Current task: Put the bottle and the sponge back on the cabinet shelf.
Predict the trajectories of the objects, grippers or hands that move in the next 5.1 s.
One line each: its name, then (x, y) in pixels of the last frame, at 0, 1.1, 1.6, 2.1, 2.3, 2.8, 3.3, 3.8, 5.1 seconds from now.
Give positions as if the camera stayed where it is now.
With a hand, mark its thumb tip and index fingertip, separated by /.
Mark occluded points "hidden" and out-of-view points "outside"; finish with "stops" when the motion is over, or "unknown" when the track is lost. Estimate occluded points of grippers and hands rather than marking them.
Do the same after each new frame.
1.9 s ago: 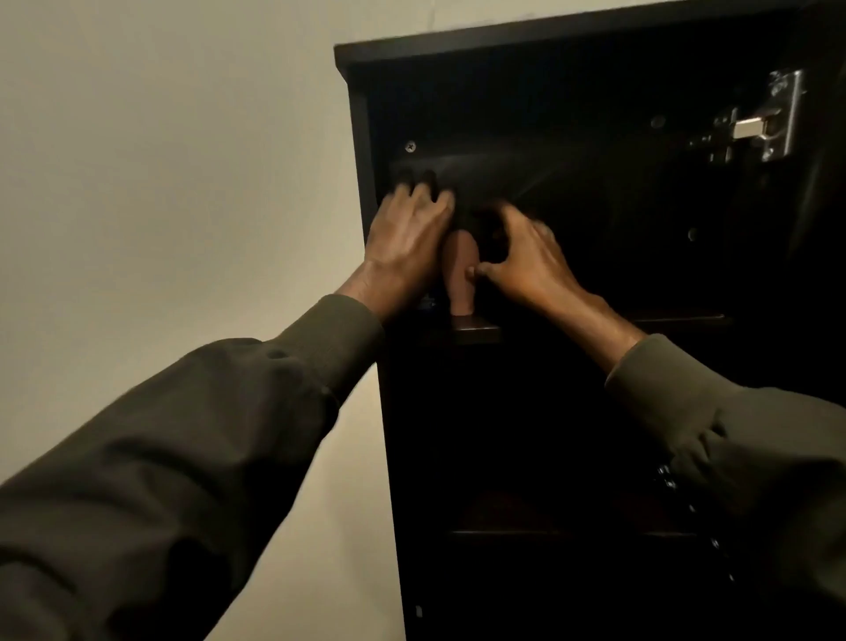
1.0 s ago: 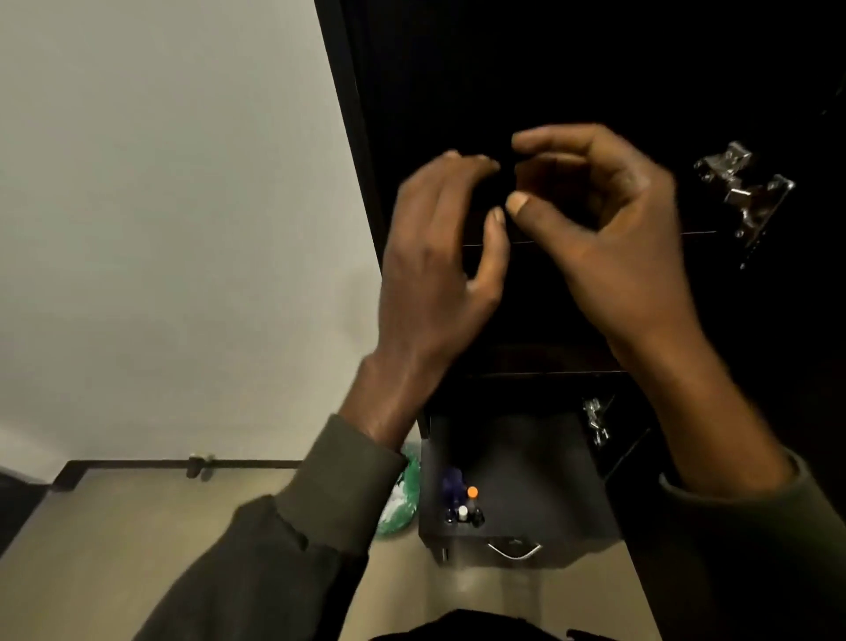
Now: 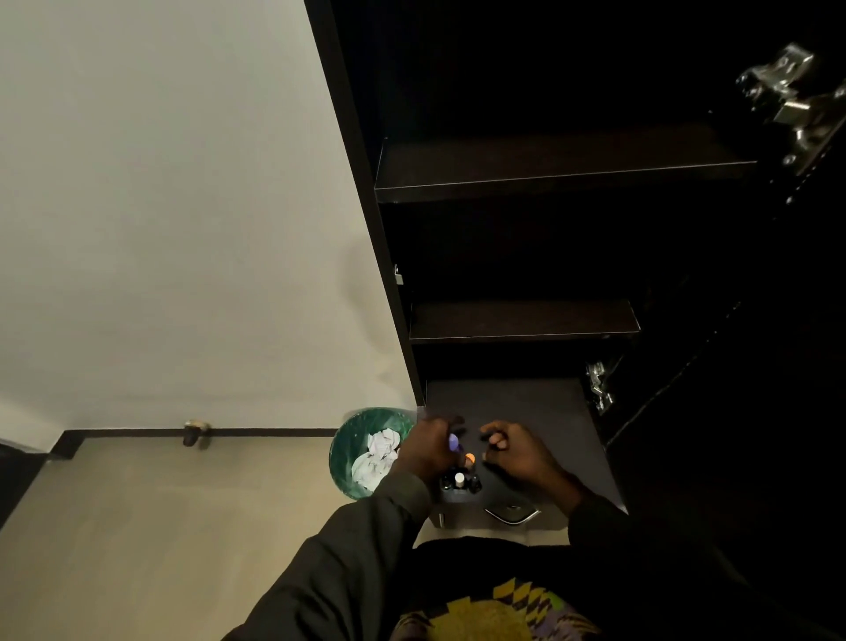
small blue Nivea lotion bottle: (452, 452) (444, 412) (480, 221) hidden hidden hidden hidden hidden hidden
small tube with orange cap: (469, 464) (473, 425) (531, 287) hidden hidden hidden outside outside outside
left hand: (465, 459)/(463, 429) (448, 414)/(440, 389) (502, 241)/(490, 197) unknown
right hand: (488, 462)/(480, 439) (481, 425)/(475, 422) unknown

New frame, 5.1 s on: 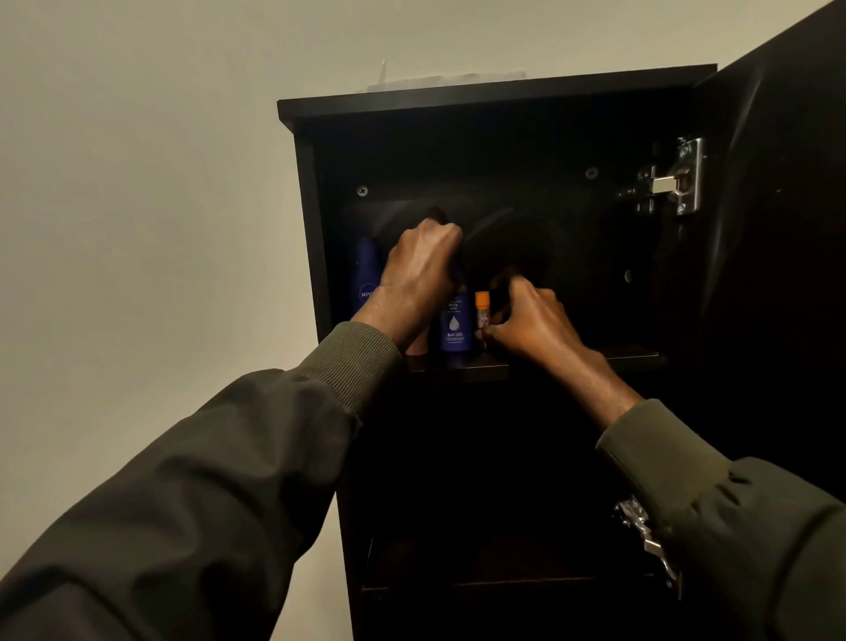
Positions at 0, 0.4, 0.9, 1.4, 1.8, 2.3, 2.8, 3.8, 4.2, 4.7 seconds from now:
left hand: (458, 269)/(454, 243) (455, 275)/(452, 246) (461, 273)/(455, 245) (459, 277)/(453, 244) (458, 282)/(458, 230) (466, 298)/(456, 240) (457, 490)/(452, 487) outside outside outside
right hand: (480, 326)/(491, 284) (478, 328)/(492, 292) (482, 326)/(494, 292) (479, 320)/(495, 283) (482, 313)/(498, 279) (482, 284)/(509, 234) (491, 483)/(502, 450) outside outside outside

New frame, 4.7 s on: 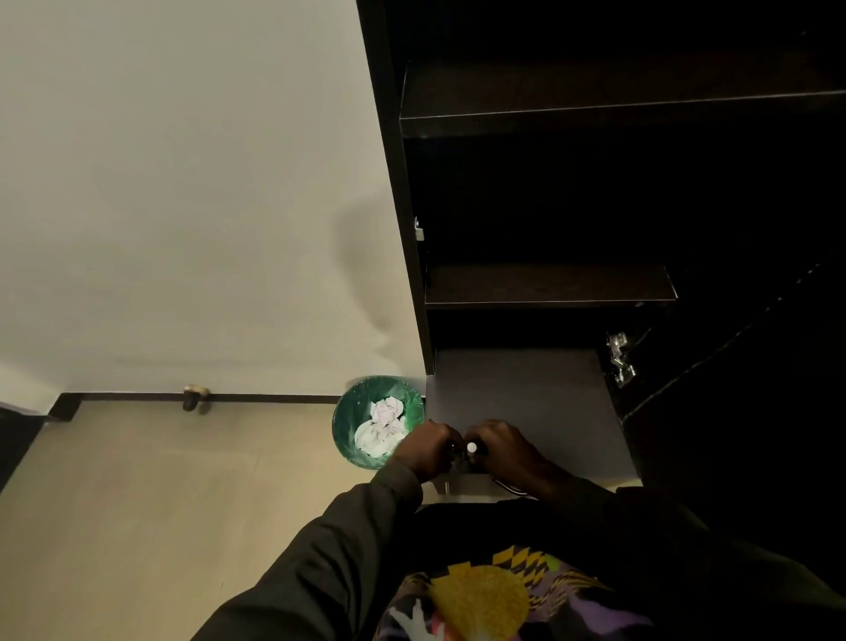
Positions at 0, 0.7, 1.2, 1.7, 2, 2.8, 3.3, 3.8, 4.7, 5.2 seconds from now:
light blue nail polish bottle: (456, 452) (436, 440) (506, 318) hidden hidden hidden hidden hidden hidden hidden
pair of black and red nail polish bottles: (475, 453) (483, 436) (535, 335) hidden hidden hidden hidden hidden hidden hidden
left hand: (449, 460)/(460, 453) (437, 441)/(454, 423) (495, 298)/(521, 269) outside unknown
right hand: (472, 460)/(472, 454) (495, 433)/(492, 433) (538, 330)/(529, 314) outside unknown

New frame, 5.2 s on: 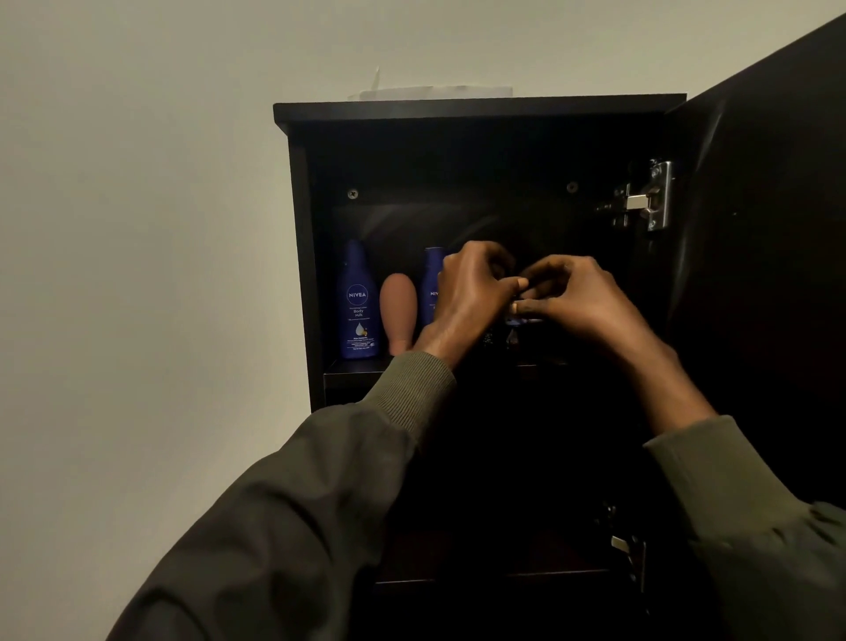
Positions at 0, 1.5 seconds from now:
left hand: (521, 275)/(510, 257) (516, 289)/(514, 285)
right hand: (510, 308)/(518, 280) (536, 328)/(557, 303)

